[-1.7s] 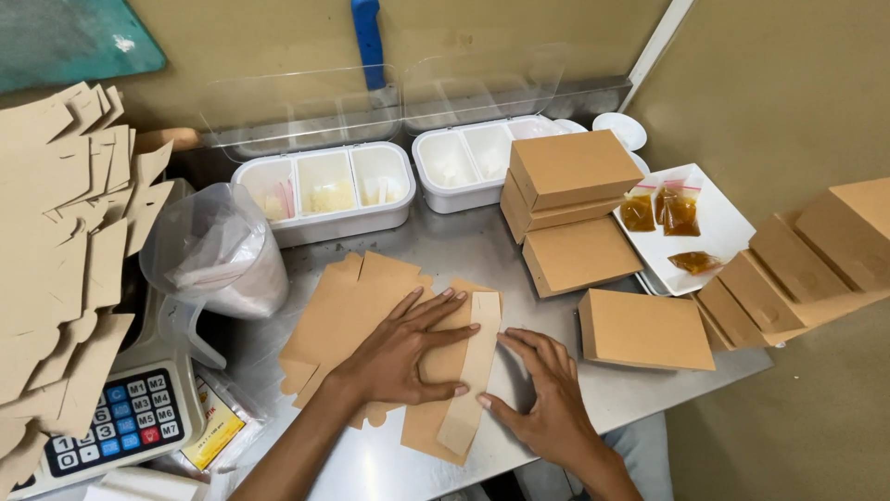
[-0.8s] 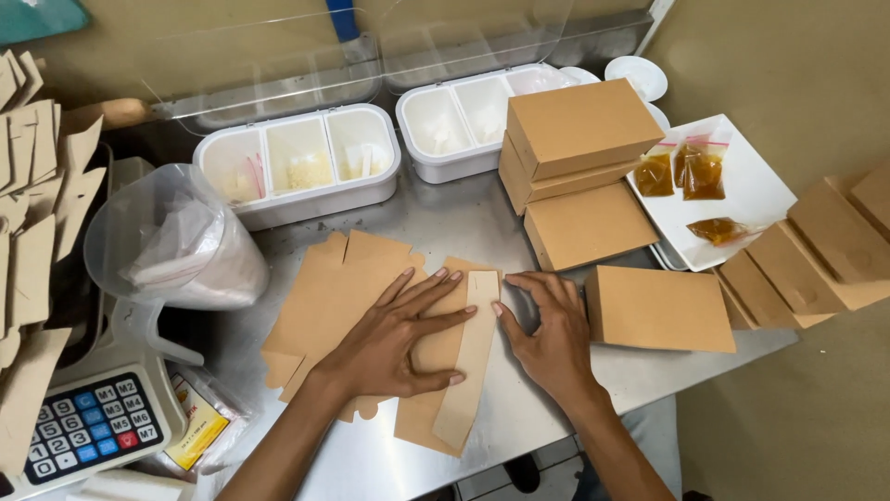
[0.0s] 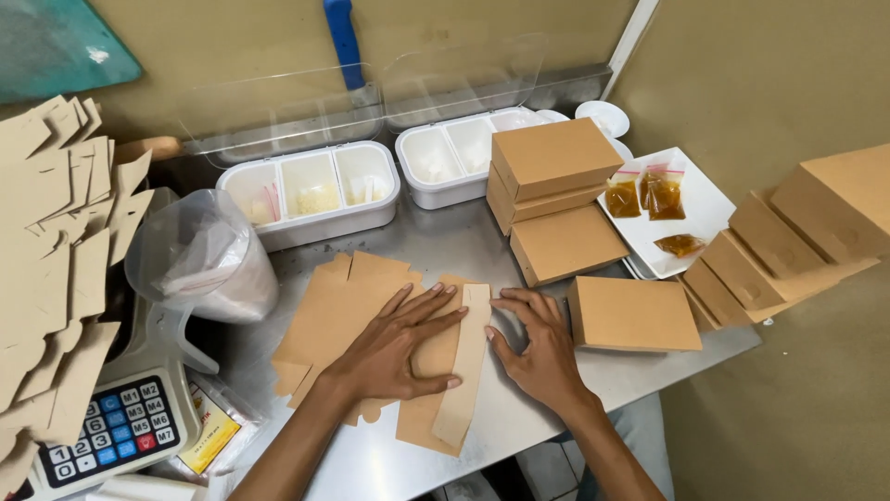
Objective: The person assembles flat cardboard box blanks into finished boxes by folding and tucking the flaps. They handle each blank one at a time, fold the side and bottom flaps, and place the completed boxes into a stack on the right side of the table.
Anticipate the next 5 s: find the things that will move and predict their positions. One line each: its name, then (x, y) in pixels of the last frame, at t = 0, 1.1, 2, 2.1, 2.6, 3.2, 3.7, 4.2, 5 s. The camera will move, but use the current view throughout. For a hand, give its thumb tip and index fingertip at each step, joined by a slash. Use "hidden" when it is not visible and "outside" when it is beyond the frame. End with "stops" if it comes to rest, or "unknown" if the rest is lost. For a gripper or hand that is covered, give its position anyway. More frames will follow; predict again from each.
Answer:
flat cardboard box blank: (382, 348) (384, 345) (381, 348) (382, 349) (390, 359) (407, 331) (404, 331) (404, 323) (414, 322)
left hand: (460, 389)/(470, 314) (457, 382)/(466, 311) (452, 382)/(456, 295) (441, 370)/(453, 291) (420, 309)/(450, 255) (488, 378)/(479, 316) (482, 327)/(469, 298) (482, 339)/(471, 292) (501, 380)/(511, 335)
right hand: (490, 330)/(491, 305) (473, 381)/(489, 316) (493, 348)/(455, 317) (492, 361)/(451, 337) (492, 355)/(484, 342) (494, 336)/(500, 331) (491, 342)/(508, 323) (488, 347)/(484, 323) (507, 326)/(521, 298)

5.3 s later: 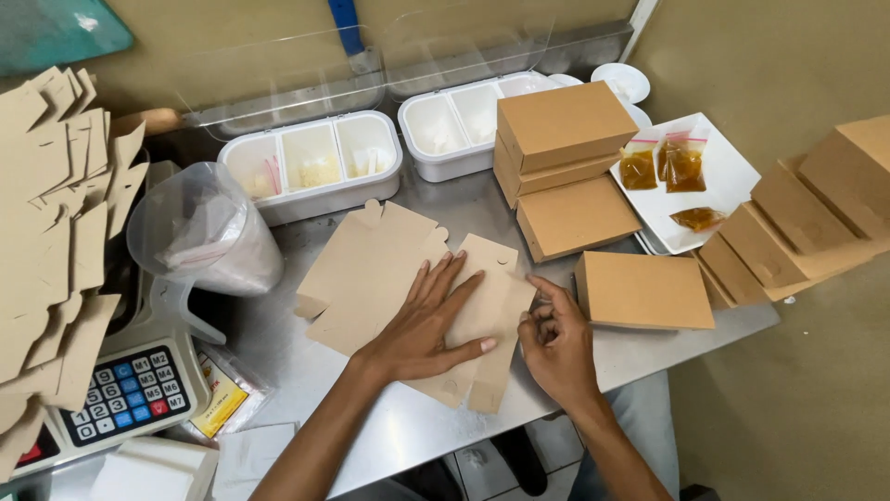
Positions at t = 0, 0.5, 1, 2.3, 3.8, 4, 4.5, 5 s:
folded brown cardboard box: (644, 291) (644, 291) (644, 291) (644, 291) (603, 279) (605, 277) stops
left hand: (498, 350)/(487, 278) (496, 336)/(457, 261) (498, 348)/(456, 261) (485, 369)/(443, 256) (483, 367)/(447, 254) (481, 368)/(445, 253) (475, 375)/(445, 255) (473, 377)/(444, 254)
right hand: (531, 321)/(530, 283) (513, 379)/(511, 347) (518, 353)/(518, 336) (508, 368)/(511, 335) (569, 329)/(594, 289) (569, 325)/(594, 287) (531, 386)/(532, 372) (491, 373)/(507, 372)

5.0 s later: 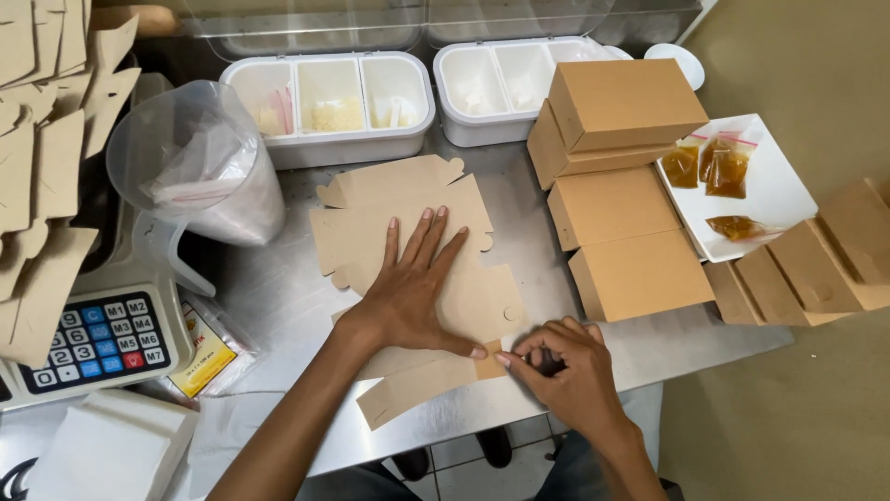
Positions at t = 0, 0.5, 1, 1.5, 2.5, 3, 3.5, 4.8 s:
right hand: (500, 362)/(517, 363) (499, 340)/(522, 354) (535, 327)/(543, 337) (495, 373)/(516, 285) (496, 351)/(520, 281) (501, 333)/(522, 277) (500, 368)/(518, 286) (499, 337)/(531, 272)

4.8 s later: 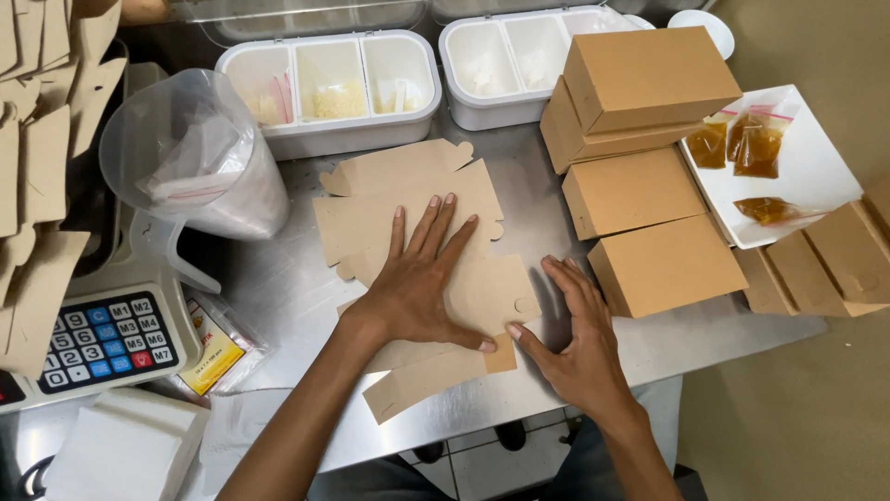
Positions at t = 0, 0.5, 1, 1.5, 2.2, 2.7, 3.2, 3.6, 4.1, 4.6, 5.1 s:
left hand: (495, 356)/(475, 217) (494, 356)/(477, 217) (494, 359)/(476, 217) (493, 357)/(476, 217) (494, 355)/(476, 217) (494, 356)/(476, 217) (492, 357)/(476, 217) (492, 358)/(476, 219) (513, 336)/(470, 211) (508, 321)/(462, 207) (463, 370)/(443, 299)
right hand: (511, 330)/(544, 261) (514, 346)/(536, 270) (512, 361)/(532, 277) (511, 343)/(532, 272) (512, 335)/(536, 268) (509, 329)/(536, 268) (513, 367)/(531, 278) (511, 342)/(530, 275) (505, 345)/(517, 313) (434, 407)/(443, 370) (470, 380)/(461, 359)

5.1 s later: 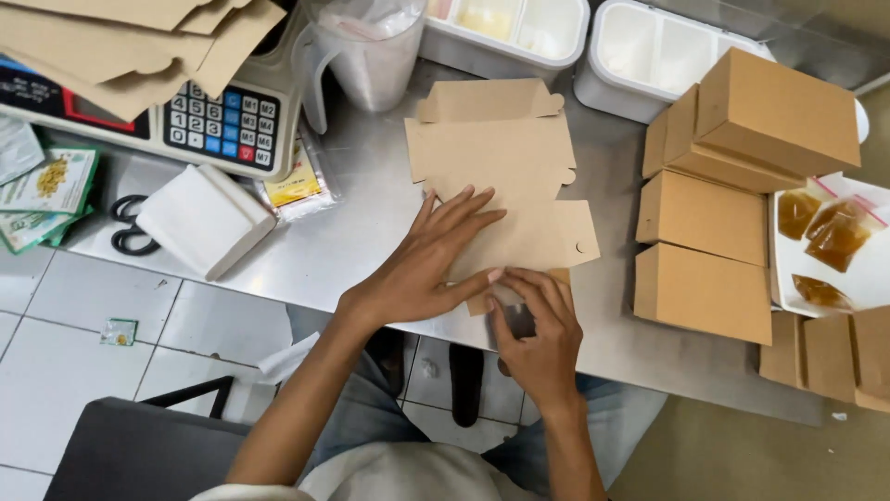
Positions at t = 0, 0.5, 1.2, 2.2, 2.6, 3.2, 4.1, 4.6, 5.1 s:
left hand: (498, 280)/(507, 217) (462, 286)/(467, 238) (470, 305)/(463, 224) (466, 280)/(460, 216) (481, 309)/(466, 216) (476, 289)/(465, 212) (476, 289)/(470, 216) (472, 286)/(468, 220) (481, 295)/(469, 232)
right hand: (493, 298)/(496, 275) (490, 295)/(492, 285) (487, 299)/(510, 251) (490, 298)/(508, 253) (491, 299)/(510, 254) (492, 297)/(511, 251) (493, 297)/(512, 250) (493, 299)/(511, 254) (489, 303)/(511, 262)

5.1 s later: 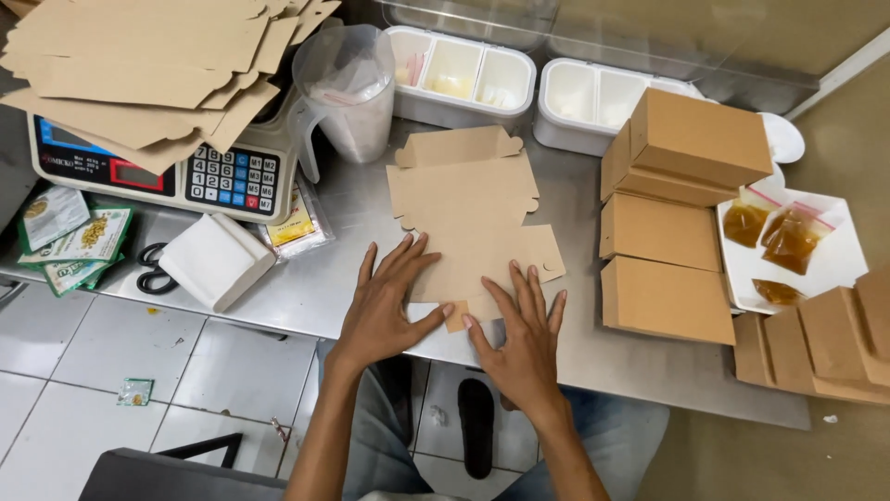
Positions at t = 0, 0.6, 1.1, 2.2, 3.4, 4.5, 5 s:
flat cardboard box blank: (467, 227) (464, 227) (463, 227) (462, 227) (472, 254) (482, 249) (484, 243)
left hand: (453, 311)/(440, 256) (446, 318)/(436, 249) (444, 301)/(431, 245) (443, 315)/(433, 246) (420, 349)/(421, 337) (441, 314)/(442, 301) (475, 340)/(499, 326)
right hand: (464, 319)/(482, 282) (467, 320)/(480, 281) (465, 320)/(478, 280) (464, 320)/(479, 281) (531, 355)/(509, 313) (537, 339)/(536, 333) (509, 349)/(521, 326)

